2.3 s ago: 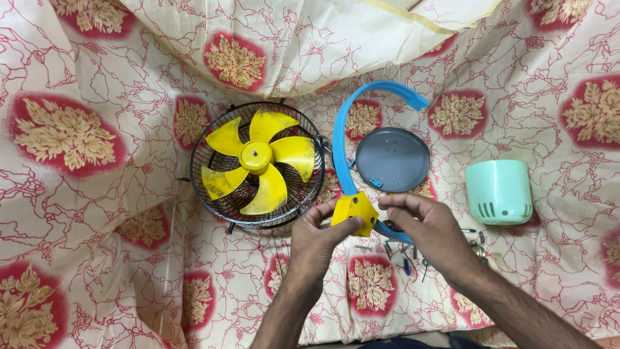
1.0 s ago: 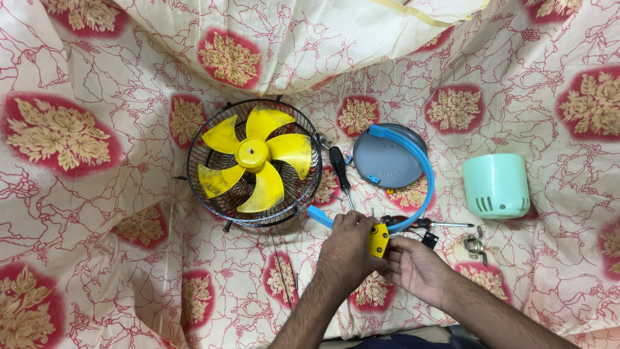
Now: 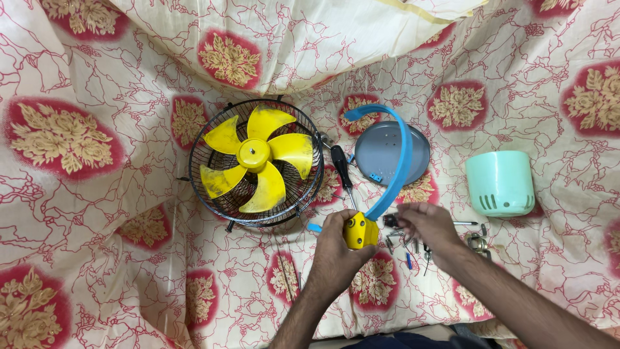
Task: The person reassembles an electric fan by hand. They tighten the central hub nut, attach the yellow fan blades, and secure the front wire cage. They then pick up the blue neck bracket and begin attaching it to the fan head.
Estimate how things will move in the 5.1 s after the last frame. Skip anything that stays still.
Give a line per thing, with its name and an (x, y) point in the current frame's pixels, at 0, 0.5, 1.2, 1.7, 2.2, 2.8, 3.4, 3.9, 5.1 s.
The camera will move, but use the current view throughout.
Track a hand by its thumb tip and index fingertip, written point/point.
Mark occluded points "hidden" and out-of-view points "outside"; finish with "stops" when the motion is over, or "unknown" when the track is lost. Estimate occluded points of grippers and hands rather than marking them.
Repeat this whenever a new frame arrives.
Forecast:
blue curved neck bracket with yellow joint: (376, 211) (359, 203) (336, 199) (321, 201) (326, 204) (325, 204) (317, 203) (310, 202) (330, 187)
black-handled screwdriver: (346, 180) (346, 180) (346, 180) (346, 180) (346, 180) (346, 180) (346, 180) (346, 180) (399, 190)
small metal screw: hidden (372, 216) (363, 211) (338, 222) (340, 223) (338, 224) (331, 225) hidden hidden
left hand: (378, 250)/(352, 214) (365, 240)/(344, 211) (355, 232)/(324, 211) (337, 231)/(312, 224) (342, 232)/(313, 227) (339, 233)/(313, 229) (332, 228)/(309, 229) (327, 224)/(301, 227) (337, 211)/(314, 206)
right hand: (402, 212)/(398, 211) (376, 216)/(386, 216) (370, 210)/(378, 213) (350, 228)/(345, 222) (348, 224)/(343, 220) (345, 224)/(343, 224) (342, 234)/(334, 223) (353, 196)/(359, 185) (400, 193)/(394, 189)

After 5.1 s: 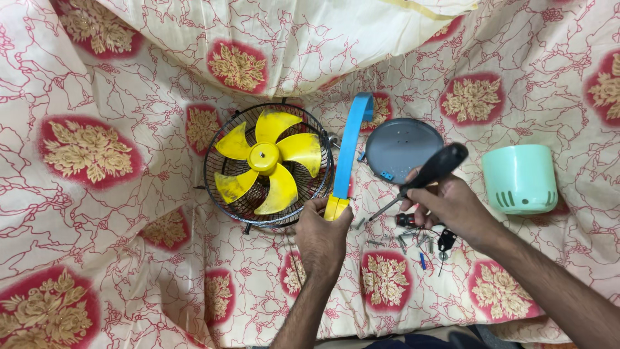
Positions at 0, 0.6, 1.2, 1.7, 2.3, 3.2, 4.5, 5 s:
black-handled screwdriver: (411, 188) (415, 203) (398, 227) (396, 226) (395, 222) (395, 219) (394, 224) (394, 224)
right hand: (412, 191)/(407, 187) (426, 216)/(409, 216) (403, 244)/(399, 221) (402, 245)/(396, 218) (408, 241)/(411, 216) (408, 228)/(417, 232) (402, 237)/(411, 229) (404, 235)/(414, 233)

